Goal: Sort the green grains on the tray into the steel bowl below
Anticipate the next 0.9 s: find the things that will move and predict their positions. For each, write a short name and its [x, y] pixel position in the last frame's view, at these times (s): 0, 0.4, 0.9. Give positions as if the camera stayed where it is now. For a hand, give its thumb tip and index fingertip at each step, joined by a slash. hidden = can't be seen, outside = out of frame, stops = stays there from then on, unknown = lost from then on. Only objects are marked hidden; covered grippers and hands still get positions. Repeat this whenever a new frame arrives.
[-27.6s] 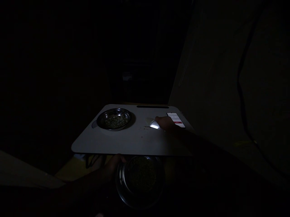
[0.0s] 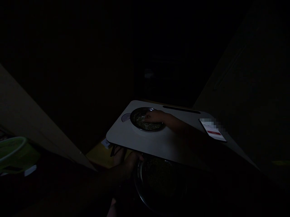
right hand: [142, 123]/[145, 120] [141, 127]/[140, 122] [143, 133]/[148, 134]

